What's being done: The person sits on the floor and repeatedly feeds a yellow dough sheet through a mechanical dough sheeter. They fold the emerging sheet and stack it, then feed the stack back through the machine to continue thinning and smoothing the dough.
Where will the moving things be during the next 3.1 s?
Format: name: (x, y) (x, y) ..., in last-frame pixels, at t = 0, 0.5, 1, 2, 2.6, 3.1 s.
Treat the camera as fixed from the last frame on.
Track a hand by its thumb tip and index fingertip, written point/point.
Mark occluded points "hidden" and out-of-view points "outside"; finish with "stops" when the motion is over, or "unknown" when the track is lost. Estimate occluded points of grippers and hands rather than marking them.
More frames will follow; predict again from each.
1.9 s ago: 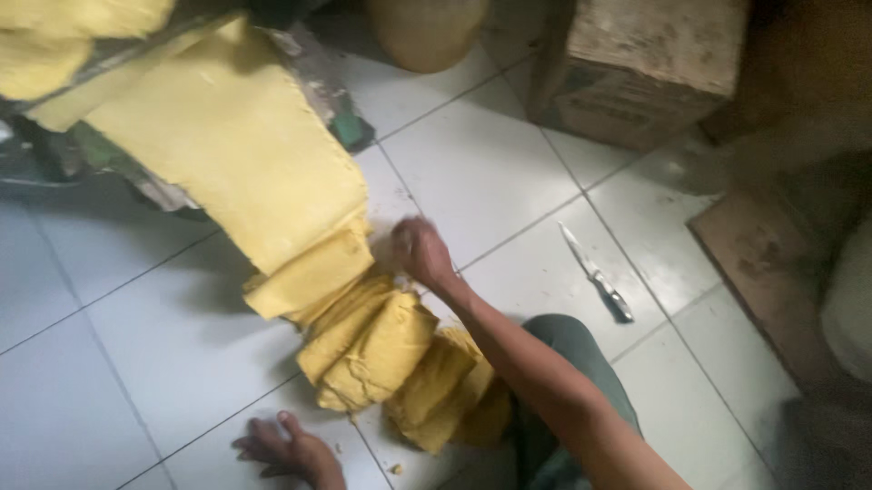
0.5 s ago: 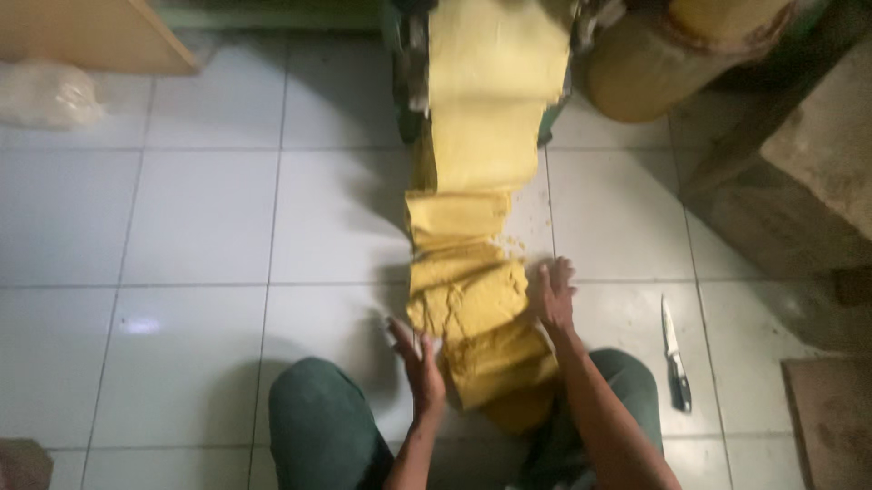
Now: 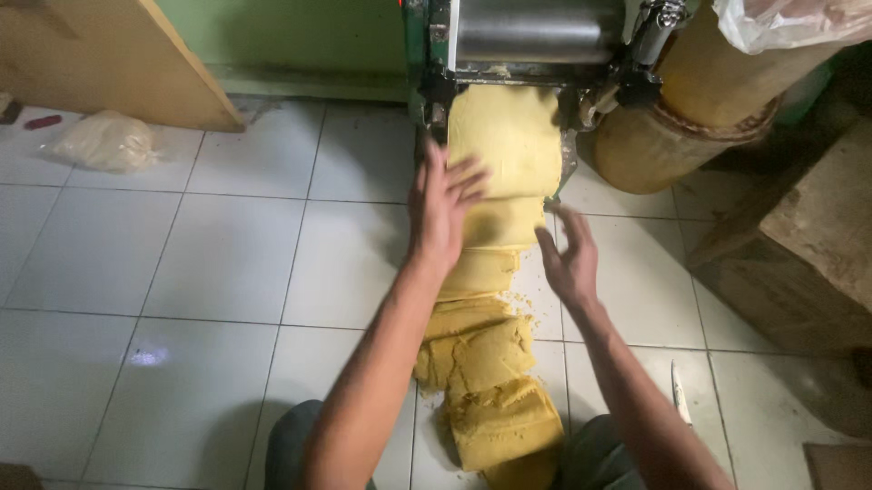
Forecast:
long yellow dough sheet: (497, 191) (487, 237) (501, 232) (484, 200) (499, 132) (489, 136)
left hand: (429, 152)/(448, 151) (399, 91)/(411, 93) (426, 76)/(427, 90) (454, 66)/(420, 69) (459, 68)/(423, 63) (457, 62)/(417, 52)
right hand: (536, 226)/(551, 201) (491, 162)/(510, 138) (489, 188)/(510, 164) (510, 160)/(502, 152) outside (556, 355)/(563, 334)

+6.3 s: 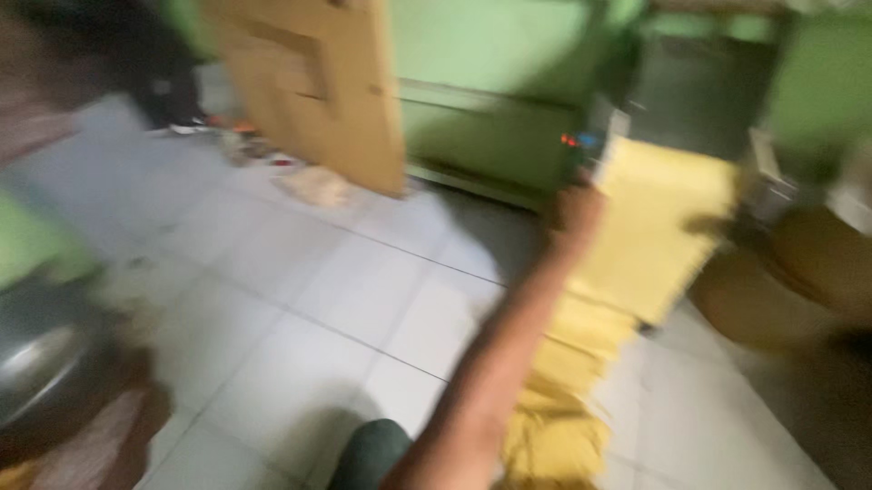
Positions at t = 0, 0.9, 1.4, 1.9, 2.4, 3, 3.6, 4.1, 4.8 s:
long yellow dough sheet: (640, 245) (640, 245) (640, 245) (640, 245) (602, 261) (613, 253) (609, 250) (622, 237) (572, 329)
left hand: (597, 168)/(583, 158) (591, 184)/(580, 177) (554, 253)/(535, 226) (479, 330)/(470, 312) (551, 316)/(545, 295) (527, 292)/(548, 304) (542, 314)/(555, 325) (553, 308)/(573, 320) (511, 460)/(525, 468)

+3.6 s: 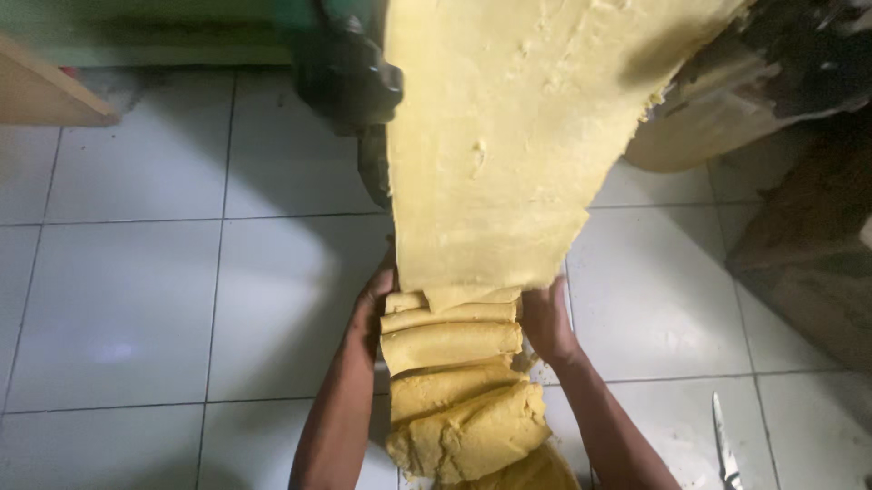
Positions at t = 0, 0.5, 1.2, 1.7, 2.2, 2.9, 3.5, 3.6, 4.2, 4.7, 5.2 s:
long yellow dough sheet: (490, 184) (544, 280) hidden hidden hidden hidden hidden hidden hidden hidden hidden
left hand: (413, 238)/(438, 239) (424, 246)/(459, 244) outside/(461, 479) outside/(440, 480) outside outside outside outside outside outside outside
right hand: (548, 283)/(515, 263) (492, 325)/(532, 268) outside outside/(524, 485) outside outside outside stops

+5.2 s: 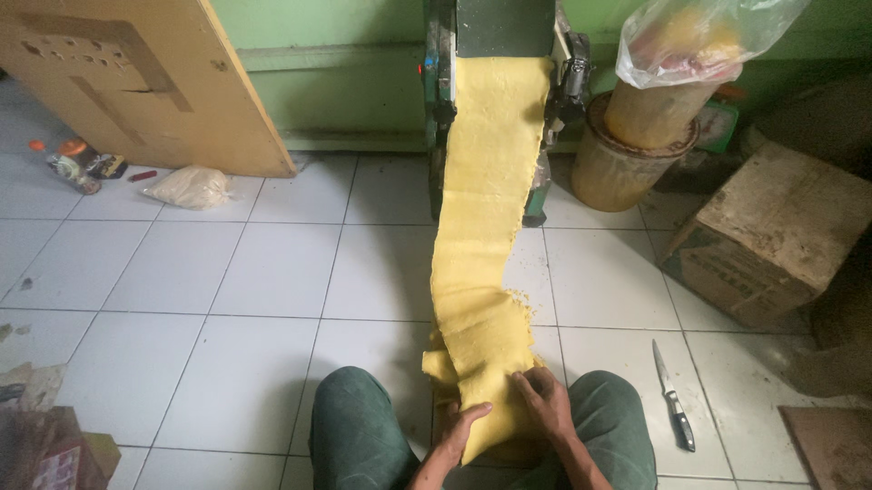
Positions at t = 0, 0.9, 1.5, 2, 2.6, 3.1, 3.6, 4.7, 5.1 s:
long yellow dough sheet: (480, 245) (495, 247) (499, 249) (499, 246) (483, 248) stops
left hand: (494, 399)/(484, 395) (491, 399)/(484, 391) (489, 398)/(487, 391) (487, 393)/(492, 385) (450, 364)/(452, 362) (448, 366)/(453, 358) (424, 354)/(449, 353) (441, 361)/(447, 354) (444, 361)/(448, 356)
right hand: (517, 377)/(522, 381) (517, 377)/(523, 383) (517, 377)/(523, 384) (516, 379)/(518, 377) (521, 374)/(527, 365) stops

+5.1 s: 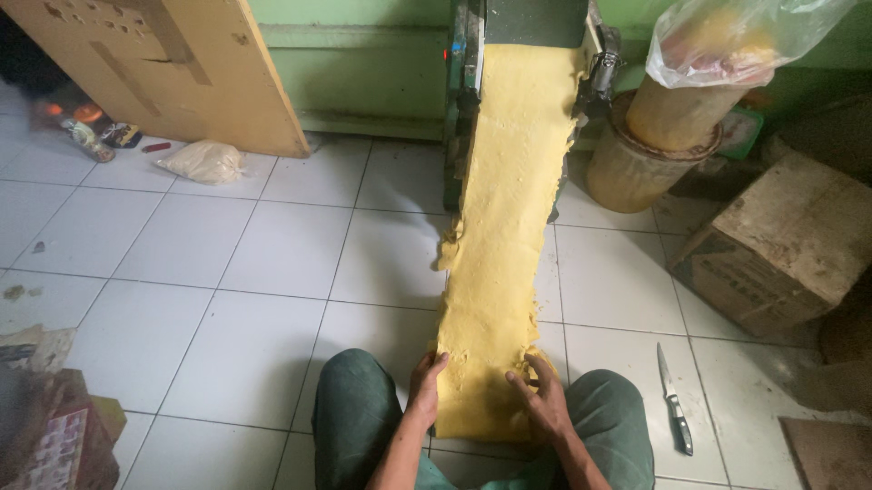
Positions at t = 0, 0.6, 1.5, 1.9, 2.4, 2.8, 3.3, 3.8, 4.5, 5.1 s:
long yellow dough sheet: (501, 238) (509, 234) (506, 229) (508, 225) (506, 221) (505, 219) (502, 213) (502, 202) (510, 160) (510, 160)
left hand: (449, 350)/(453, 346) (446, 351)/(445, 337) (443, 347)/(442, 336) (444, 348)/(442, 337) (451, 354)/(435, 333) (464, 361)/(438, 328) (463, 355)/(433, 324) (480, 371)/(457, 329) (493, 411)/(472, 359) (423, 365)/(409, 294)
right hand: (509, 375)/(528, 356) (516, 370)/(539, 345) (514, 371)/(538, 342) (514, 372)/(542, 340) (513, 372)/(537, 343) (512, 372)/(533, 344) (511, 371)/(526, 345) (511, 372)/(526, 348) (508, 377)/(518, 354) (507, 378)/(514, 357)

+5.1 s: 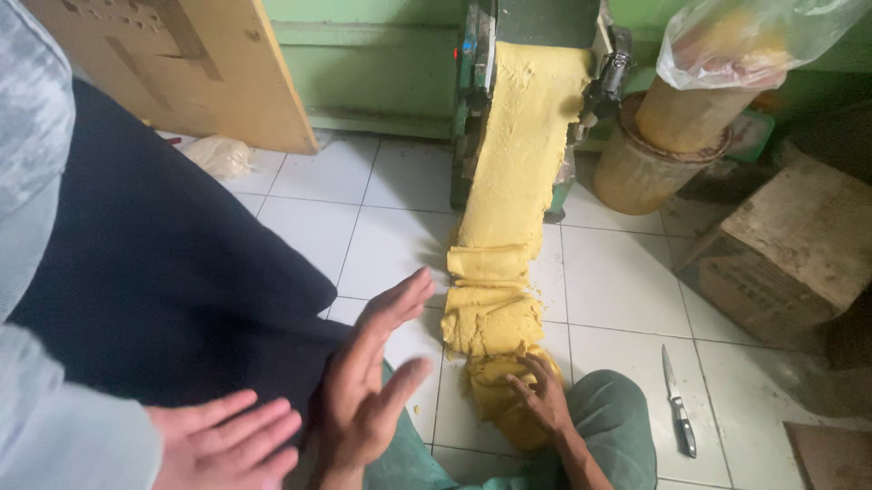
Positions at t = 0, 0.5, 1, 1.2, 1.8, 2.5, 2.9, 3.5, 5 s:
left hand: (428, 365)/(416, 293) (364, 352)/(335, 277) (406, 374)/(440, 324) (334, 330)/(363, 264) (358, 59)/(393, 70) outside/(344, 4) (374, 212)/(413, 195) (314, 301)/(350, 271) (429, 384)/(386, 403)

